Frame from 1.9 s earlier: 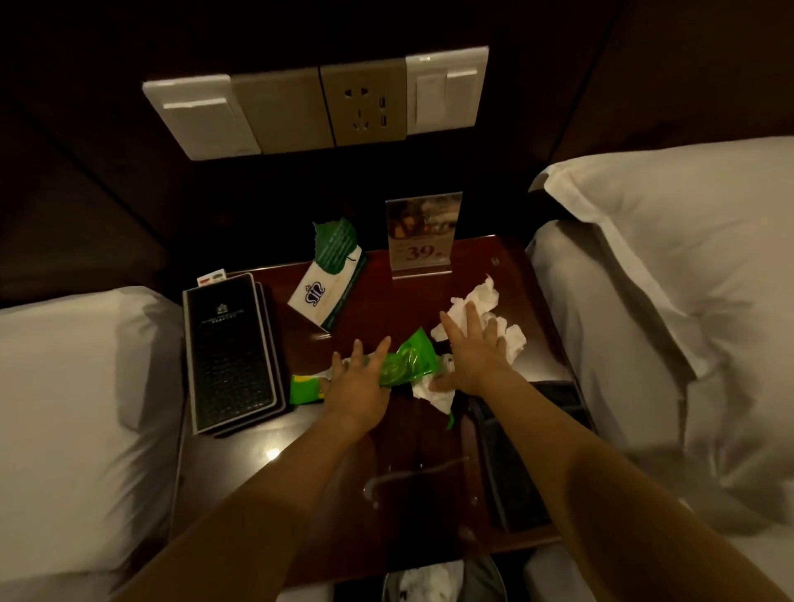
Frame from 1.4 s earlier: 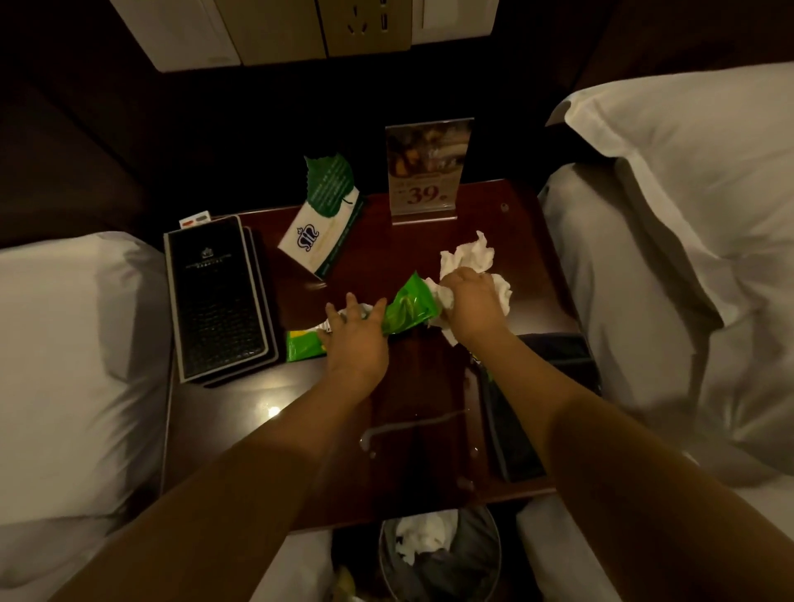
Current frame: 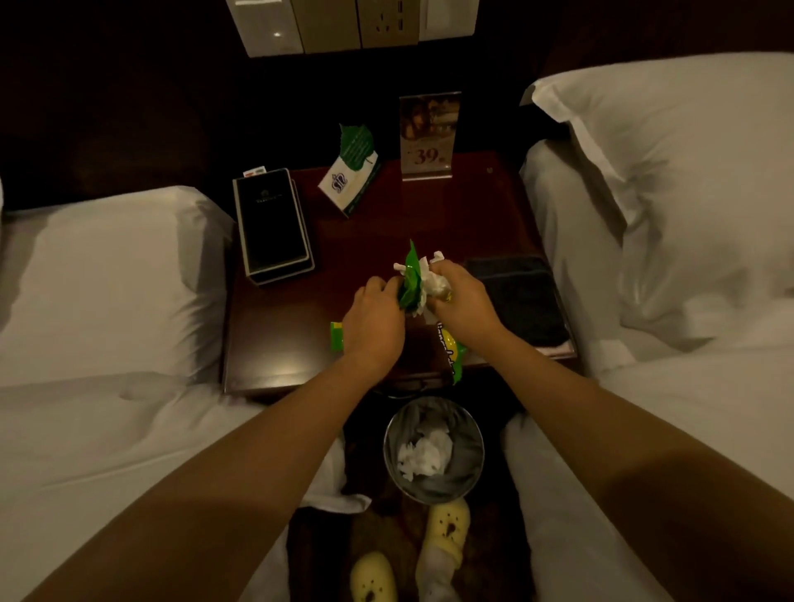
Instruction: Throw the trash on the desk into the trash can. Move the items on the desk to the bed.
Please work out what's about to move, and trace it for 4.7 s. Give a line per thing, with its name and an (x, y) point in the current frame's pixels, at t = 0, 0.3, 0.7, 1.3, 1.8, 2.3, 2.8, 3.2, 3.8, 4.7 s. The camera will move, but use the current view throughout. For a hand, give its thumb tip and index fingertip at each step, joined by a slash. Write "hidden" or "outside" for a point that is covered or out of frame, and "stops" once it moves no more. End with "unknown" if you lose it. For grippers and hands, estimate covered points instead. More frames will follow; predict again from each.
green snack wrapper: (403, 294) (416, 359) (441, 435) (425, 428) (423, 437) stops
crumpled white tissues: (433, 282) (448, 348) (463, 433) (443, 428) (433, 458) stops
black leather box: (272, 225) (272, 225) (272, 225) (272, 225) (272, 225) (272, 225) (272, 225) (272, 225) (254, 229) (85, 321)
left hand: (397, 304)/(396, 285) (412, 371)/(411, 345) (430, 453)/(434, 426) (434, 442)/(428, 417) (423, 440)/(420, 412) (410, 373)/(420, 376) (338, 274)/(334, 258) (264, 242)/(251, 227) (232, 232)/(225, 235) (67, 333)/(59, 347)
right hand: (424, 294)/(421, 278) (437, 367)/(434, 353) (449, 451)/(454, 443) (440, 442)/(442, 429) (441, 440)/(455, 409) (423, 375)/(435, 362) (368, 263)/(380, 248) (311, 242)/(329, 239) (249, 222)/(279, 219) (80, 313)/(114, 304)

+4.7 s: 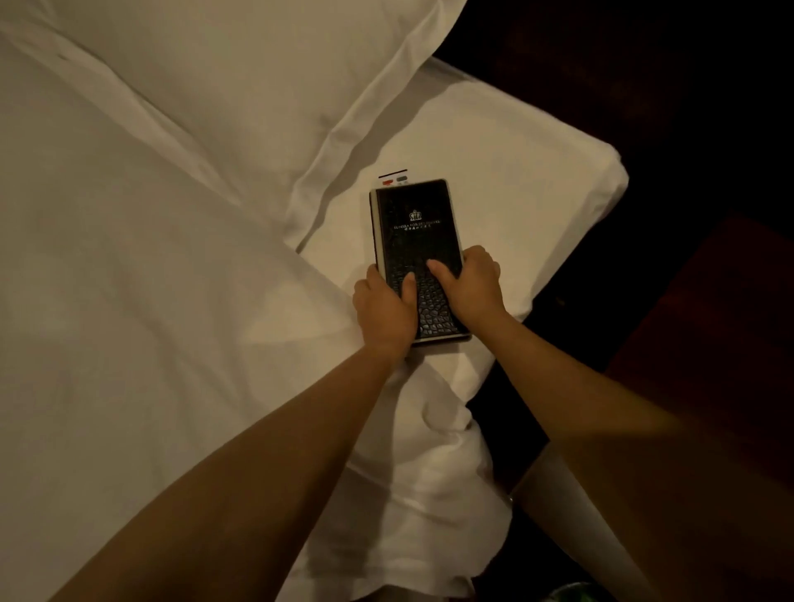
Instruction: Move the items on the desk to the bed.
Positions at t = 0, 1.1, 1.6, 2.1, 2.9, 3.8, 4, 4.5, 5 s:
white card with green leaf: outside outside outside outside (381, 289) (273, 356) stops
left hand: (407, 272)/(382, 268) (776, 373)/(772, 318) outside outside (335, 285)/(305, 258) (341, 352)/(324, 305) (482, 361)/(473, 320) outside outside
right hand: (431, 258)/(458, 261) outside outside outside (410, 259)/(435, 241) (403, 323)/(430, 274) (562, 357)/(583, 308) outside outside

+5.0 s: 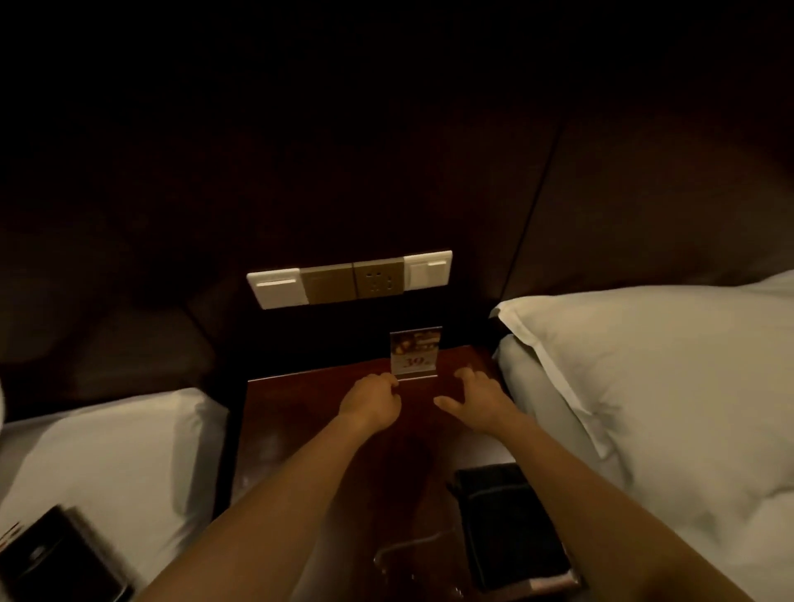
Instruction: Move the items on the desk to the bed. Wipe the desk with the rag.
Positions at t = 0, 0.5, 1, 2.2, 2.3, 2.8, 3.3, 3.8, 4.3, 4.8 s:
acrylic sign marked 39: (414, 354) (416, 353) (402, 353) (192, 573) outside outside outside outside outside hidden
left hand: (395, 393)/(393, 378) (402, 364)/(392, 339) (384, 355)/(387, 358) outside/(148, 587) outside outside outside outside (317, 587)/(308, 543) (371, 497)/(364, 463)
right hand: (435, 398)/(456, 372) (415, 374)/(435, 348) (417, 358)/(419, 344) (219, 563)/(206, 540) outside outside outside outside (385, 575)/(408, 532) (473, 519)/(481, 485)

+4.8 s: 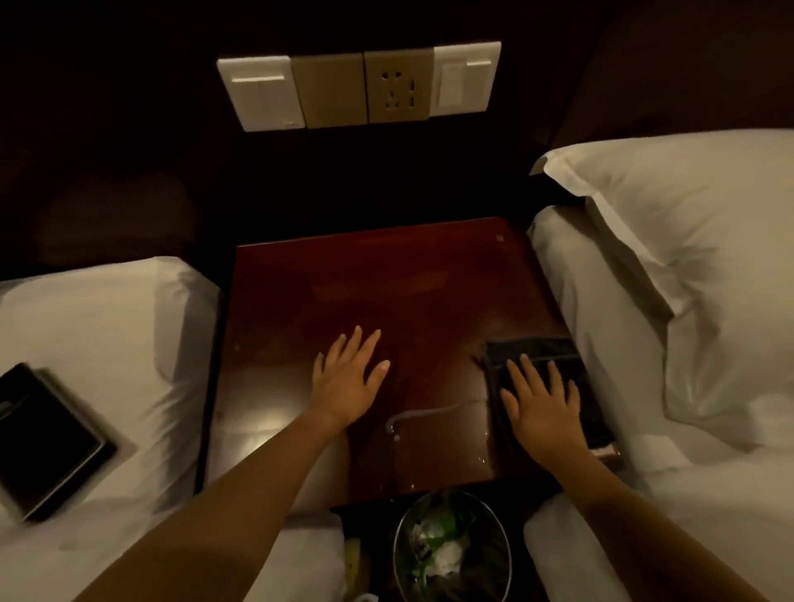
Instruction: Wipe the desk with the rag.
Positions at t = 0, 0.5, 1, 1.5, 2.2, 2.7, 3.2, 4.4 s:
dark gray rag: (543, 395) (528, 370) (483, 278) (464, 251) (460, 312) (486, 392) (451, 447) (380, 293)
left hand: (384, 361)/(375, 327) (379, 294)/(368, 266) (379, 292)/(368, 266) (378, 293)/(369, 266) (343, 332)/(331, 299) (318, 400)/(308, 361) (315, 405)/(302, 367) (302, 312)/(292, 282)
right hand: (503, 388)/(512, 356) (488, 361)/(494, 334) (448, 274)/(453, 248) (431, 247)/(437, 223) (424, 309)/(431, 281) (445, 386)/(454, 353) (405, 436)/(420, 395) (336, 291)/(353, 260)

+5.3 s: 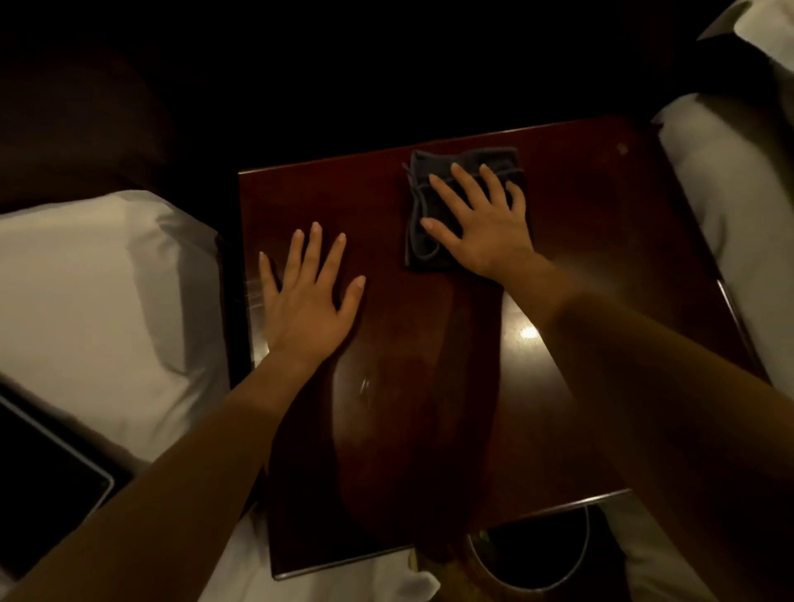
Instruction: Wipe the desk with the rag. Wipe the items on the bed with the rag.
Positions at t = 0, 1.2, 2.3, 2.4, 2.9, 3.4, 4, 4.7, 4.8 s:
dark gray rag: (465, 209) (477, 449) (325, 270) (317, 327) outside outside outside outside outside
left hand: (358, 279)/(336, 233) (341, 451)/(313, 397) (336, 448)/(312, 401) (316, 449)/(287, 399) outside outside outside outside outside
right hand: (427, 223)/(435, 175) (416, 471)/(431, 402) (285, 297)/(288, 245) (272, 359)/(274, 306) outside outside outside outside outside

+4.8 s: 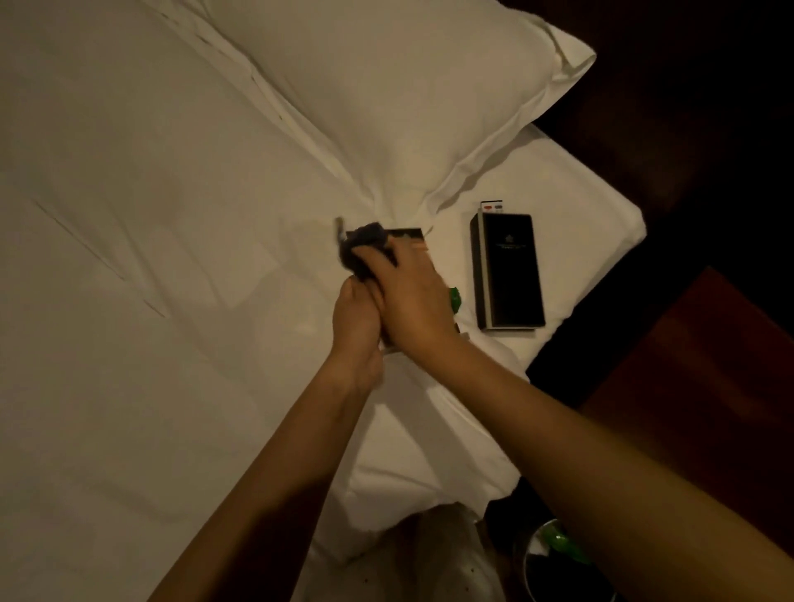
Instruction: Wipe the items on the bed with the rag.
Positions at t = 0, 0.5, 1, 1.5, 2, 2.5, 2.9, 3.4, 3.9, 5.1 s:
black leather box: (507, 271) (507, 271) (507, 271) (507, 271) (507, 271) (507, 271) (507, 271) (507, 271) (508, 273) (537, 280)
white card with green leaf: (454, 304) (454, 304) (454, 304) (454, 304) (419, 309) (421, 279) (457, 271) (416, 292) stops
acrylic sign marked 39: (397, 279) (393, 250) (359, 239) (321, 268) stops
dark gray rag: (370, 254) (486, 260) (416, 296) (474, 301) (420, 294) (467, 249) (423, 247) (535, 255) (592, 264) (553, 194)
left hand: (372, 275)/(393, 275) (358, 252)/(375, 250) (335, 247)/(349, 243) (327, 299)/(320, 292) (385, 311)/(400, 306) (384, 283)/(397, 273) (401, 276)/(419, 270) (388, 289)/(375, 262) (509, 275)/(478, 268) (510, 259)/(517, 274)
right hand: (373, 272)/(363, 241) (493, 229)/(495, 210) (420, 279)/(434, 254) (473, 283)/(480, 257) (412, 315)/(411, 283) (461, 264)/(461, 236) (427, 286)/(420, 249) (539, 265)/(538, 241) (601, 261)/(606, 239) (552, 213)/(549, 184)

